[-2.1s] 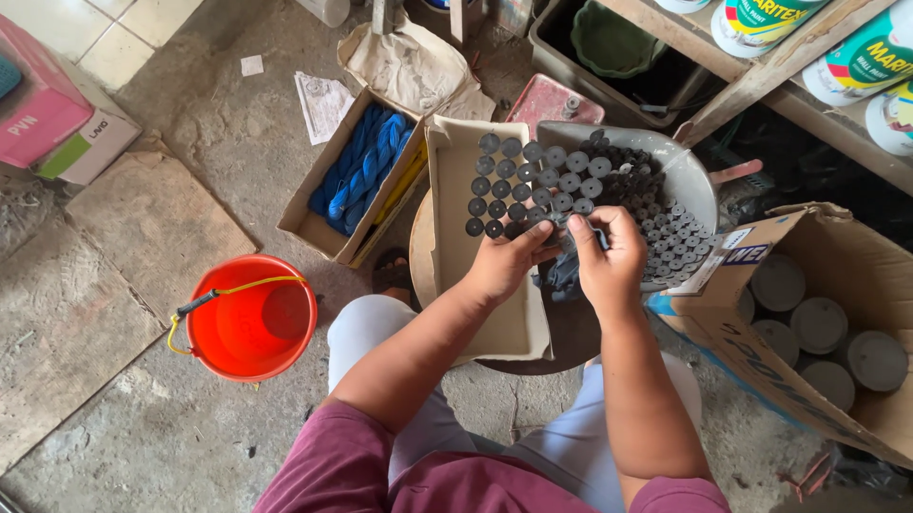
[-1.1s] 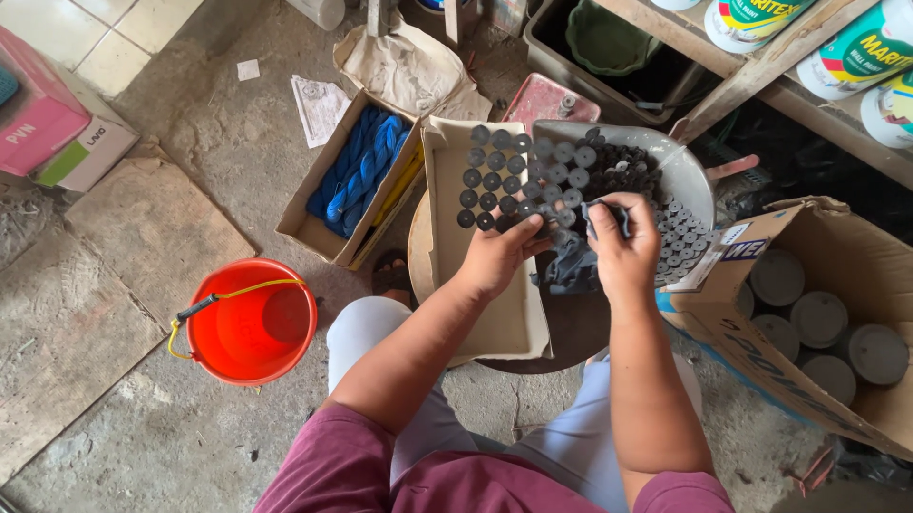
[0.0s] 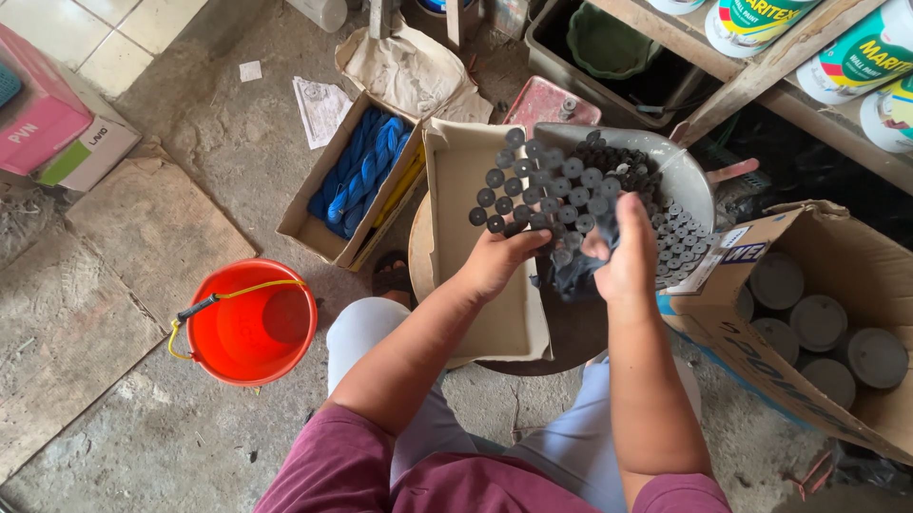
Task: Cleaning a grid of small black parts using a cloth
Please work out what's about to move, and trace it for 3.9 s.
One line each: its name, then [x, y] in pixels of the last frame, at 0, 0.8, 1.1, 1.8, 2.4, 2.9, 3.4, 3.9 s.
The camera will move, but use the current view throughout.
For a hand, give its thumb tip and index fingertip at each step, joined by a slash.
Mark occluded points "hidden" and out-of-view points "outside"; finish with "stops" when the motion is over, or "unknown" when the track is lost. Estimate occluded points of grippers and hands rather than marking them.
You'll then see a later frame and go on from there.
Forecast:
grid of small black round parts: [545, 190] [525, 183] [525, 184] [528, 185] [529, 185] [548, 202] [548, 201] [558, 208]
blue-grey cloth: [579, 261] [576, 272] [584, 267] [580, 268] [581, 269] [581, 272] [593, 273] [589, 277]
left hand: [556, 231]/[553, 214] [489, 181]/[508, 190] [499, 175]/[519, 195] [500, 178]/[519, 194] [500, 181]/[517, 187] [529, 195]/[543, 185] [526, 190]/[542, 177] [540, 200]/[555, 190]
right hand: [631, 198]/[607, 204] [604, 231]/[595, 222] [625, 219]/[633, 214] [609, 216]/[616, 214] [611, 216]/[615, 213] [584, 219]/[600, 214] [634, 209]/[635, 209] [612, 214]/[632, 203]

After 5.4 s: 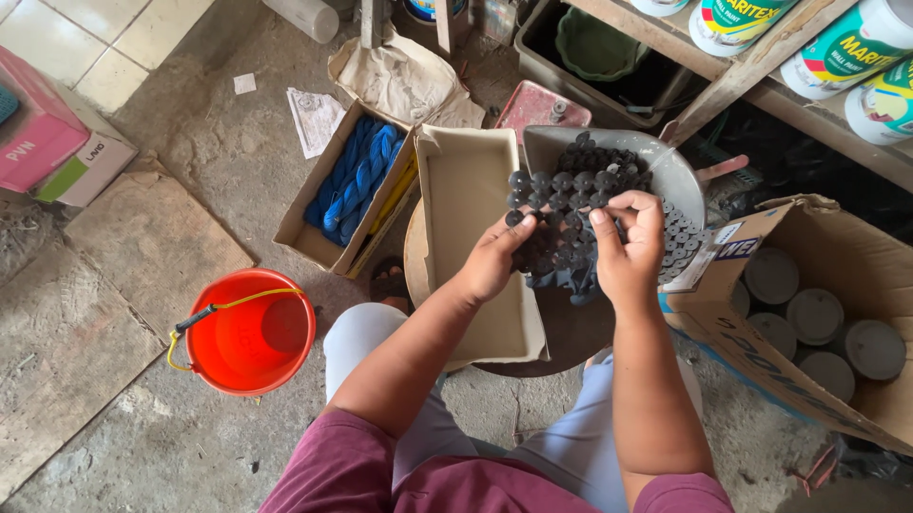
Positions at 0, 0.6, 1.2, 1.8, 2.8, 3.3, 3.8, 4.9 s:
grid of small black round parts: [562, 217] [561, 218] [569, 228] [563, 225] [573, 236] [572, 233] [566, 233] [578, 238]
blue-grey cloth: [582, 276] [601, 269] [587, 273] [591, 275] [596, 278] [610, 265] [602, 271] [623, 264]
left hand: [539, 215]/[555, 206] [538, 214]/[553, 210] [554, 225]/[562, 235] [537, 220]/[551, 210] [552, 232]/[565, 224] [548, 228]/[563, 220] [547, 226]/[560, 221] [554, 231]/[565, 232]
right hand: [602, 209]/[617, 206] [637, 207]/[648, 191] [600, 212]/[624, 204] [606, 208]/[625, 193] [612, 205]/[628, 202] [648, 197]/[653, 183] [619, 203]/[630, 197] [662, 198]/[666, 189]

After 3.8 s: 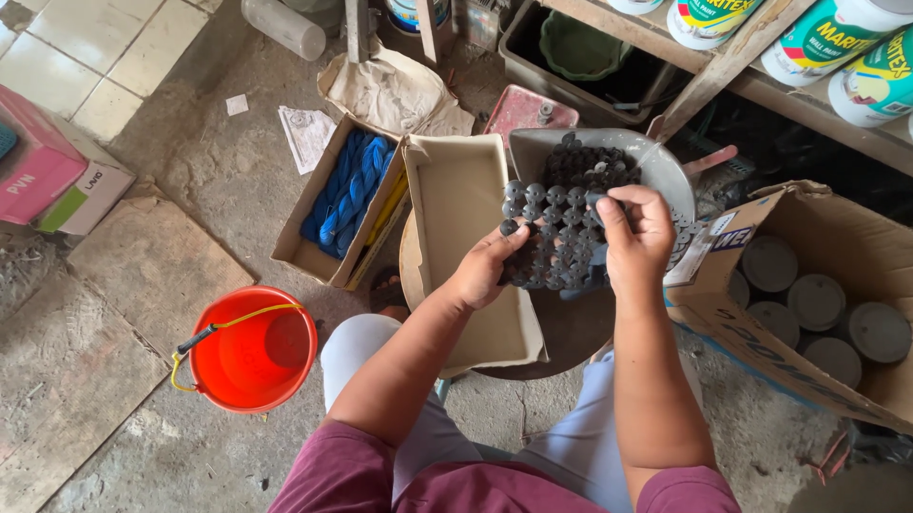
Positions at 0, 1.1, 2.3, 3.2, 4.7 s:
grid of small black round parts: [553, 232] [566, 237] [562, 241] [476, 268] [504, 320]
blue-grey cloth: [592, 268] [611, 260] [589, 266] [605, 264] [568, 293]
left hand: [533, 227]/[547, 221] [541, 232]/[553, 232] [545, 240]/[557, 238] [467, 270]/[459, 247] [577, 278]/[573, 261]
right hand: [605, 199]/[615, 193] [645, 192]/[648, 183] [584, 205]/[584, 203] [638, 211]/[644, 209] [581, 255]/[586, 252]

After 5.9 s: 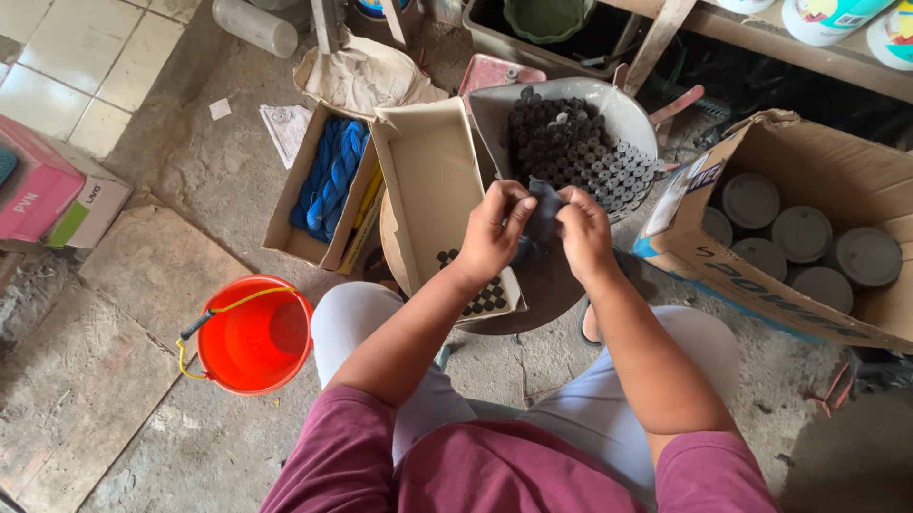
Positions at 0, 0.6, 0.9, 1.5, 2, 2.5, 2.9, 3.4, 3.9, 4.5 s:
grid of small black round parts: [619, 174] [619, 174] [619, 174] [623, 178] [622, 165] [624, 161] [623, 125] [566, 132] [488, 141] [502, 124]
blue-grey cloth: [539, 217] [546, 212] [575, 250] [714, 238] [714, 233] [713, 224] [707, 222] [663, 225] [544, 207] [522, 198]
left hand: [529, 199]/[525, 197] [535, 196]/[532, 195] [547, 223]/[543, 215] [625, 174]/[635, 156] [632, 184]/[618, 171] [651, 179]/[621, 166] [590, 116]/[588, 112] [516, 122]/[521, 128] [438, 142]/[446, 144] [439, 146]/[427, 148]
right hand: [561, 213]/[551, 211] [541, 219]/[546, 215] [607, 186]/[605, 190] [830, 178]/[818, 179] [814, 174]/[805, 180] [800, 172]/[790, 177] [796, 172]/[786, 175] [728, 166]/[725, 171] [570, 147]/[565, 160] [536, 153]/[546, 160]

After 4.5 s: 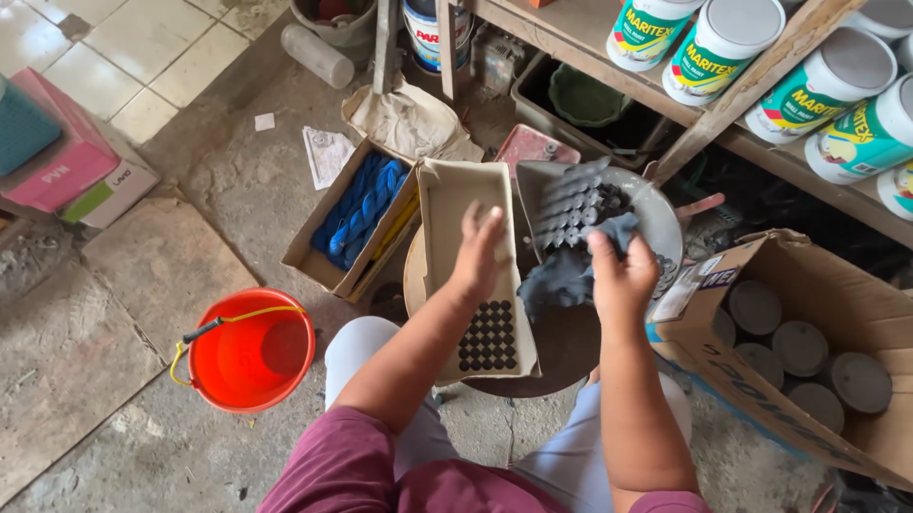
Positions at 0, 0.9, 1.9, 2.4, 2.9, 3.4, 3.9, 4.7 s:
grid of small black round parts: [571, 204] [513, 184] [522, 193] [525, 191] [534, 195] [531, 196] stops
left hand: [499, 208]/[479, 204] [518, 216]/[521, 208] [538, 224]/[535, 217] [538, 227]/[532, 218] [548, 228]/[542, 220] [542, 228]/[540, 221] stops
right hand: [590, 234]/[597, 242] [559, 247]/[569, 246] [608, 238]/[610, 232] [561, 257]/[552, 246] [573, 250]/[566, 244] [580, 245]/[597, 229] [569, 252]/[568, 250] [564, 263]/[550, 251]

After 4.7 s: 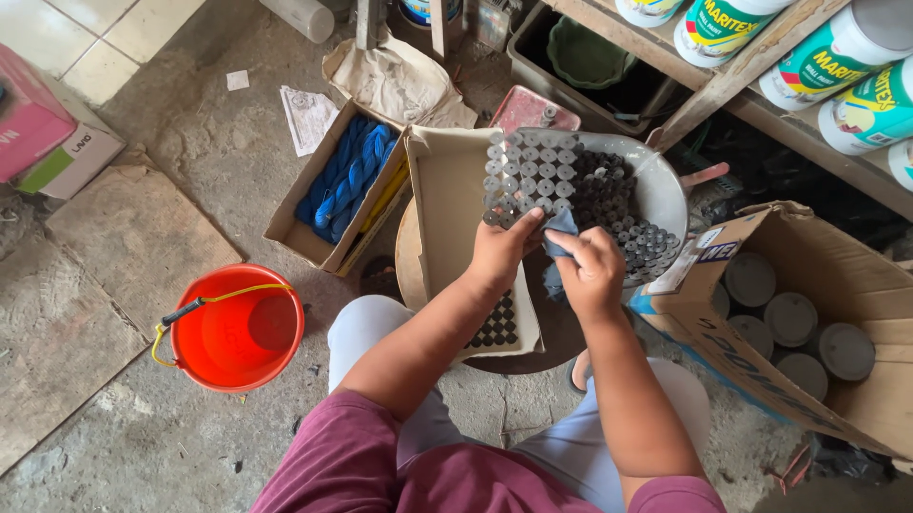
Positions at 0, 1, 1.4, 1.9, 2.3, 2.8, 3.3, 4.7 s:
grid of small black round parts: [531, 180] [536, 177] [536, 175] [503, 163] [536, 177] [542, 180] [530, 179] [531, 185]
blue-grey cloth: [561, 245] [578, 256] [562, 251] [572, 263] [553, 272] [553, 273] [571, 272] [579, 257]
left hand: [541, 207]/[537, 205] [548, 211]/[540, 199] [544, 210]/[536, 203] [521, 189]/[510, 183] [546, 214]/[531, 200] [553, 220]/[538, 210] [545, 209]/[536, 206] [541, 212]/[536, 215]
right hand: [564, 242]/[550, 231] [573, 232]/[585, 232] [563, 236]/[558, 218] [603, 224]/[602, 218] [571, 225]/[576, 221] [567, 222]/[566, 239] [611, 219]/[609, 218] [623, 216]/[619, 209]

